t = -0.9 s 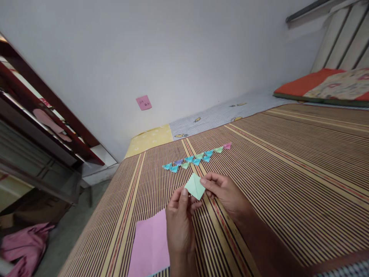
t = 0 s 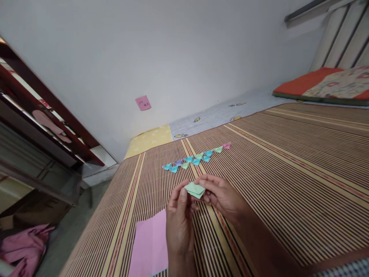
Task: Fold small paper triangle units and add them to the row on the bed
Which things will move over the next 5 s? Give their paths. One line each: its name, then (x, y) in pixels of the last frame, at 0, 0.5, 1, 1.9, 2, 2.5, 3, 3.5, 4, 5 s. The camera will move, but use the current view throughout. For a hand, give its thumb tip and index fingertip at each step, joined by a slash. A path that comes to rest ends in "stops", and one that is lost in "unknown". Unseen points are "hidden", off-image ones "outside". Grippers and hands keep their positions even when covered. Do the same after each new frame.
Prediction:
light green folded paper: (195, 190) (192, 191) (188, 186) (190, 187) (190, 187) (193, 189) (194, 191) (193, 193) (191, 202) (196, 208)
left hand: (186, 188)/(187, 182) (184, 188)/(185, 182) (186, 189)/(178, 184) (182, 189)/(183, 192) (182, 189)/(184, 192) (183, 190)/(181, 185) (187, 191)/(185, 189) (191, 194)/(191, 195) (185, 196)/(184, 196) (186, 193)/(189, 193)
right hand: (198, 181)/(196, 184) (195, 186)/(193, 187) (190, 188)/(188, 178) (199, 182)/(191, 178) (197, 184)/(191, 178) (197, 180)/(199, 190) (195, 185)/(190, 180) (196, 188)/(187, 188) (201, 198)/(192, 202) (198, 197)/(202, 207)

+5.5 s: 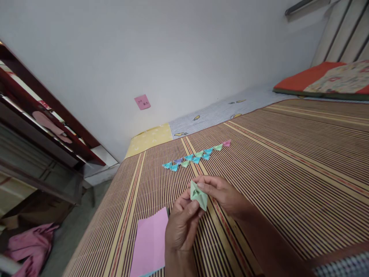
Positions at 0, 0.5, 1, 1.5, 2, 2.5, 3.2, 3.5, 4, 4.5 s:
light green folded paper: (198, 195) (193, 195) (190, 194) (191, 182) (190, 191) (192, 192) (191, 190) (189, 188) (193, 186) (190, 185)
left hand: (197, 198)/(195, 187) (193, 199)/(187, 180) (192, 199)/(185, 180) (182, 186)/(186, 182) (175, 186)/(183, 181) (183, 190)/(183, 179) (182, 189)/(188, 181) (183, 187)/(188, 182) (188, 188)/(189, 195) (187, 187)/(183, 182)
right hand: (196, 183)/(195, 190) (197, 185)/(194, 191) (197, 184)/(190, 186) (200, 184)/(193, 188) (196, 193)/(192, 196) (199, 188)/(194, 185) (198, 186)/(189, 184) (198, 186)/(187, 184) (196, 186)/(189, 178) (197, 183)/(193, 181)

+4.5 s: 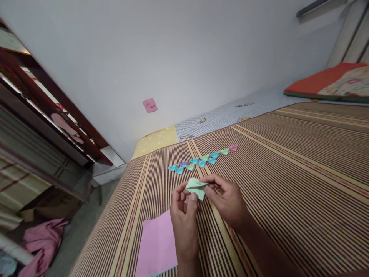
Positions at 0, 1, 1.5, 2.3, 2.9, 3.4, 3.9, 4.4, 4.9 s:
light green folded paper: (196, 188) (188, 192) (188, 193) (195, 193) (195, 198) (197, 199) (199, 199) (201, 202) (203, 198)
left hand: (193, 190)/(189, 185) (193, 193)/(192, 195) (190, 193)/(190, 191) (197, 196)/(191, 184) (188, 189)/(194, 192) (189, 188)/(196, 189) (191, 190)/(198, 184) (194, 190)/(201, 186) (196, 191)/(202, 186)
right hand: (204, 186)/(199, 184) (199, 192)/(193, 195) (198, 192)/(195, 196) (203, 191)/(195, 194) (203, 191)/(193, 196) (201, 198)/(192, 188) (204, 196)/(194, 199) (205, 200)/(198, 199) (206, 194)/(199, 197)

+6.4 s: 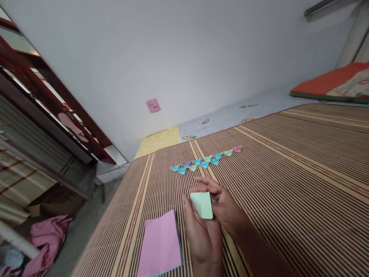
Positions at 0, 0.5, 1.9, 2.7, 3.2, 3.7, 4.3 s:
light green folded paper: (202, 205) (201, 202) (214, 193) (199, 197) (195, 201) (195, 199) (203, 194)
left hand: (187, 194)/(203, 190) (188, 192)/(211, 196) (203, 190)/(205, 183) (198, 199)/(197, 188) (196, 201)/(197, 188) (197, 201)/(195, 185) (200, 193)/(198, 189)
right hand: (194, 201)/(194, 179) (197, 200)/(194, 187) (207, 191)/(203, 188) (209, 195)/(213, 200) (208, 198)/(210, 205) (208, 197)/(204, 199) (213, 189)/(203, 190)

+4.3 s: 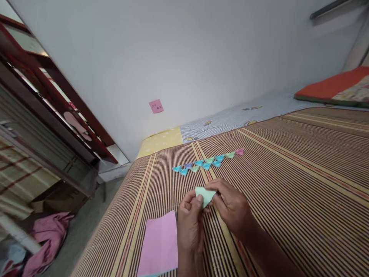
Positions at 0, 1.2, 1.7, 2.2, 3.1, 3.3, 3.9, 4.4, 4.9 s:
light green folded paper: (205, 195) (208, 200) (208, 200) (203, 201) (199, 191) (194, 192) (194, 196) (193, 197) (195, 194)
left hand: (202, 194)/(200, 190) (209, 202)/(210, 196) (208, 202)/(210, 195) (205, 200)/(206, 195) (197, 193)/(191, 187) (194, 192)/(188, 187) (195, 194)/(189, 190) (197, 193)/(189, 188) (199, 195)/(189, 188)
right hand: (216, 190)/(205, 191) (210, 193)/(207, 193) (207, 195)/(202, 193) (205, 197)/(199, 195) (210, 187)/(202, 183) (205, 191)/(195, 186) (206, 194)/(196, 193) (204, 197)/(197, 196) (211, 195)/(207, 197)

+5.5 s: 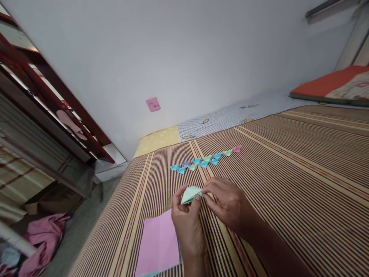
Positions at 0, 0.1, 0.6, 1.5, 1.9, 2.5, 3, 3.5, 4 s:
light green folded paper: (191, 195) (191, 195) (192, 194) (193, 195) (194, 194) (199, 192) (202, 196) (202, 191) (204, 194)
left hand: (197, 193)/(184, 187) (197, 193)/(184, 187) (198, 192)/(185, 187) (197, 192)/(188, 186) (198, 193)/(189, 185) (199, 195)/(190, 187) (199, 192)/(196, 195) (199, 192)/(194, 190) (207, 198)/(200, 180)
right hand: (206, 192)/(205, 198) (205, 192)/(204, 198) (207, 192)/(206, 199) (207, 195)/(205, 199) (208, 193)/(208, 200) (205, 196)/(201, 193) (205, 191)/(211, 200) (206, 191)/(207, 196) (210, 182)/(217, 199)

